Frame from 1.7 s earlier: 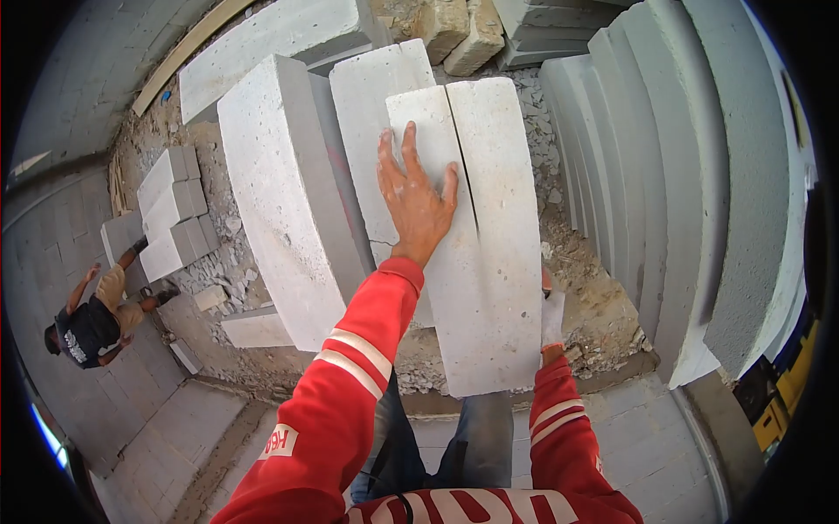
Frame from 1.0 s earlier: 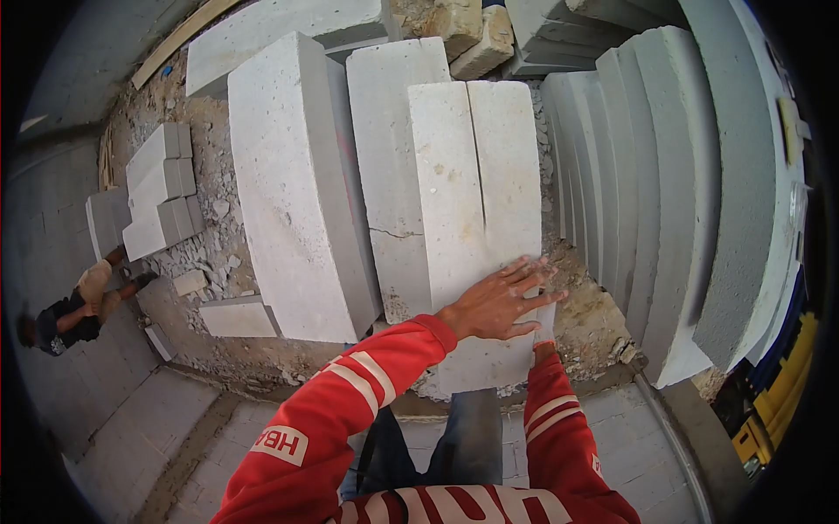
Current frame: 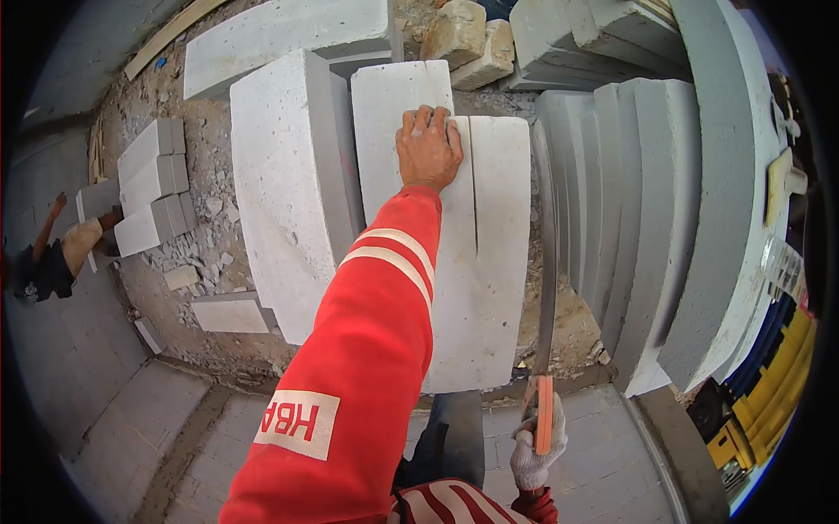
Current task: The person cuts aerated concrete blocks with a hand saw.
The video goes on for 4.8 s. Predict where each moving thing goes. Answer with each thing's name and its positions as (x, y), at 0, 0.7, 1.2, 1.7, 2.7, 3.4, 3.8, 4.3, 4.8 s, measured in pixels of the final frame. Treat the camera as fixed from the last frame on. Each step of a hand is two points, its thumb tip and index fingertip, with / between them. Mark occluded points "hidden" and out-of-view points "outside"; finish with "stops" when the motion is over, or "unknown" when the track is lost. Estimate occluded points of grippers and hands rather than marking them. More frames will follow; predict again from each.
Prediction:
hand saw with orange handle: (547, 314) (494, 342) (482, 303) (483, 238) (483, 309) (486, 318) (482, 308) (482, 335) (486, 349)
left hand: (452, 125)/(444, 115) (466, 130)/(443, 119) (471, 133)/(443, 119) (469, 136)/(442, 122) (470, 135)/(442, 118) (473, 131)/(442, 112) (470, 139)/(439, 118) (465, 133)/(433, 107) (466, 130)/(438, 99)
right hand: (526, 423)/(551, 395) (480, 468)/(507, 436) (465, 408)/(493, 366) (471, 292)/(488, 267) (469, 393)/(493, 360) (474, 395)/(490, 376) (472, 394)/(484, 377) (463, 417)/(487, 387) (480, 426)/(492, 398)

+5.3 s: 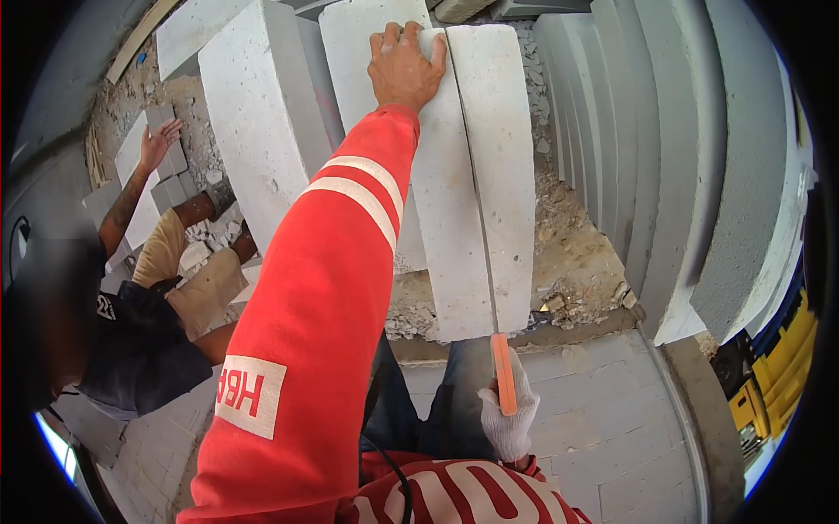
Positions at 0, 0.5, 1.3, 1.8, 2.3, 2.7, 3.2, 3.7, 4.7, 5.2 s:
hand saw with orange handle: (493, 295) (492, 248) (476, 153) (481, 166) (478, 171) (490, 245) (491, 253) (490, 257) (487, 239) (494, 270)
right hand: (481, 379)/(505, 344) (492, 336)/(507, 302) (467, 208)/(482, 179) (476, 244)/(492, 219) (477, 247)/(487, 237) (485, 331)/(500, 301) (487, 342)/(496, 325) (482, 347)/(502, 311) (473, 315)/(493, 278) (479, 348)/(509, 307)

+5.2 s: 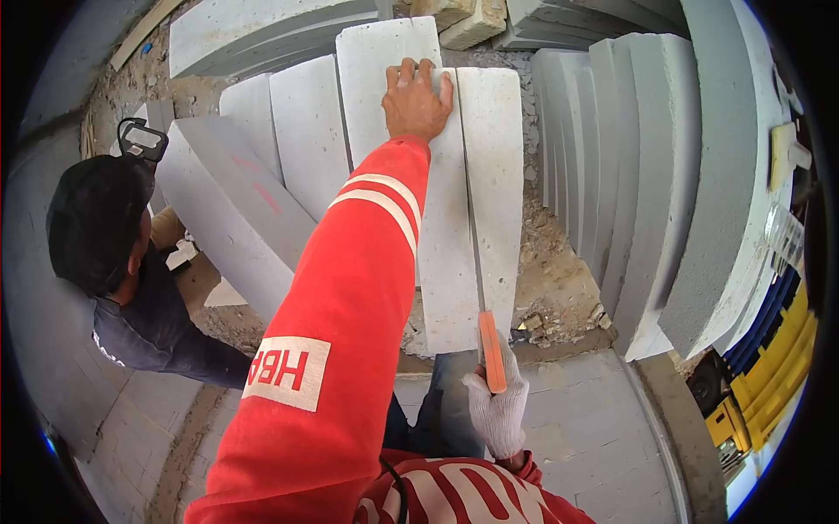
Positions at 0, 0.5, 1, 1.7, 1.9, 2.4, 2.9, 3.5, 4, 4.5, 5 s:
white aerated concrete block with a saw cut: (467, 210) (469, 201) (466, 200) (462, 199) (464, 198) (460, 195) (460, 193) (465, 199) stops
hand saw with orange handle: (481, 291) (488, 277) (487, 255) (473, 180) (475, 189) (470, 164) (471, 165) (482, 226) (483, 251) stops
right hand: (466, 359)/(493, 323) (473, 345)/(499, 305) (478, 311)/(498, 278) (463, 228)/(475, 224) (460, 229)/(476, 221) (454, 192)/(468, 183) (456, 208)/(474, 195) (468, 282)/(487, 251) (465, 314)/(490, 279) (478, 317)/(500, 275) (484, 314)/(500, 278)

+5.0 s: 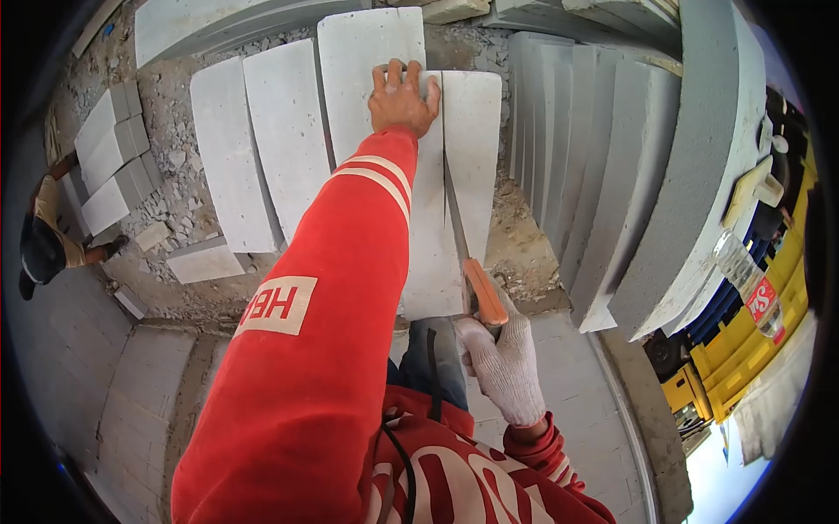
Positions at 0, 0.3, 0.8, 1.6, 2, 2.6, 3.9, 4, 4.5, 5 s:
hand saw with orange handle: (465, 257) (450, 179) (451, 201) (464, 269) (475, 296) (456, 220) (466, 281) (455, 216) (455, 209) (482, 365)
right hand: (462, 312)/(474, 277) (439, 219)/(446, 212) (441, 249)/(450, 250) (453, 317)/(473, 281) (465, 351)/(481, 313) (461, 258)/(464, 270) (464, 323)/(467, 327) (454, 264)/(456, 274) (447, 255)/(457, 247) (482, 471)/(499, 442)

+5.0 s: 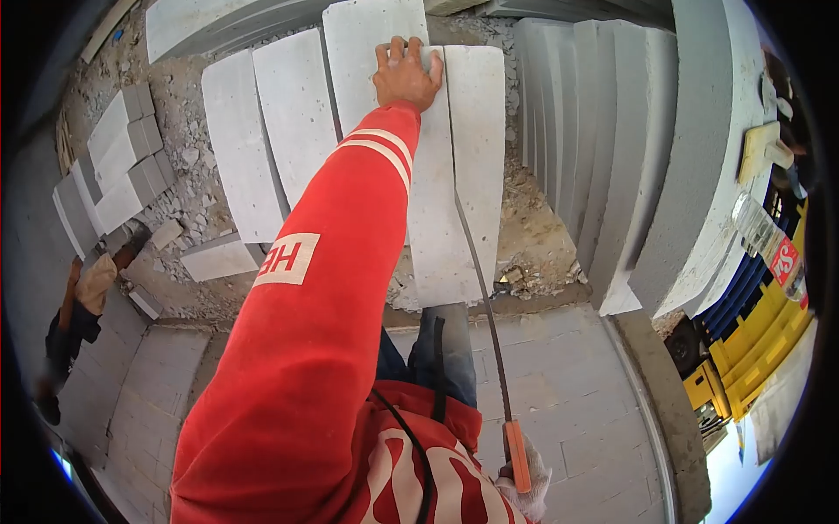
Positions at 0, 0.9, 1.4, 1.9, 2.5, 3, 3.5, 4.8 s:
white aerated concrete block with a saw cut: (451, 174) (448, 167) (443, 171) (449, 176) (462, 376) (436, 390) (436, 356) (431, 162)
hand saw with orange handle: (498, 347) hidden hidden hidden (501, 230) hidden hidden hidden
left hand: (433, 55)/(415, 44) (422, 46)/(399, 34) (404, 64)/(386, 50) (235, 123)/(255, 35) (387, 486)/(338, 515) (356, 509)/(367, 469) (380, 364)/(381, 325) (392, 194)/(366, 172)
right hand: (498, 464)/(517, 432) (489, 214)/(485, 208) (483, 218)/(490, 205) (522, 216)/(535, 195) (508, 252)/(503, 223) (502, 347)/(495, 324) (492, 342)/(483, 324) (490, 187)/(481, 175)

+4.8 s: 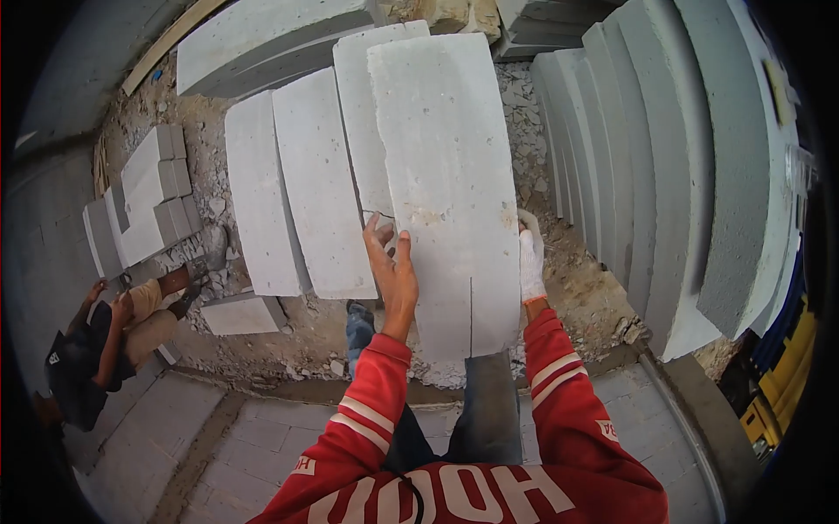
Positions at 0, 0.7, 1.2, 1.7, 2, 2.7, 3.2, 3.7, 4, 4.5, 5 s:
white aerated concrete block with a saw cut: (454, 196) (440, 197) (443, 195) (445, 193) (445, 185) (443, 186) (441, 179) (441, 173) (438, 171) (440, 175) (444, 176)
hand saw with orange handle: hidden (588, 208) (465, 221) (457, 212) (470, 212) (474, 199) (436, 132) (445, 158) (409, 77) (439, 129) (439, 132)
left hand: (409, 230)/(381, 209) (397, 60)/(380, 51) (384, 54)/(370, 54) (392, 54)/(372, 55) (393, 53)/(372, 54) (393, 58)/(376, 62) (396, 61)/(377, 66) (396, 61)/(377, 66) (388, 61)/(374, 66) (386, 60)/(373, 67) (393, 59)/(373, 65)
right hand: (522, 224)/(511, 213) (561, 294)/(586, 269) (485, 336)/(495, 290) (471, 335)/(489, 284) (487, 345)/(505, 291) (496, 336)/(511, 281) (462, 238)/(476, 190) (468, 265)/(479, 213) (434, 175)/(444, 140) (478, 240)/(482, 202) (469, 245)/(472, 210)

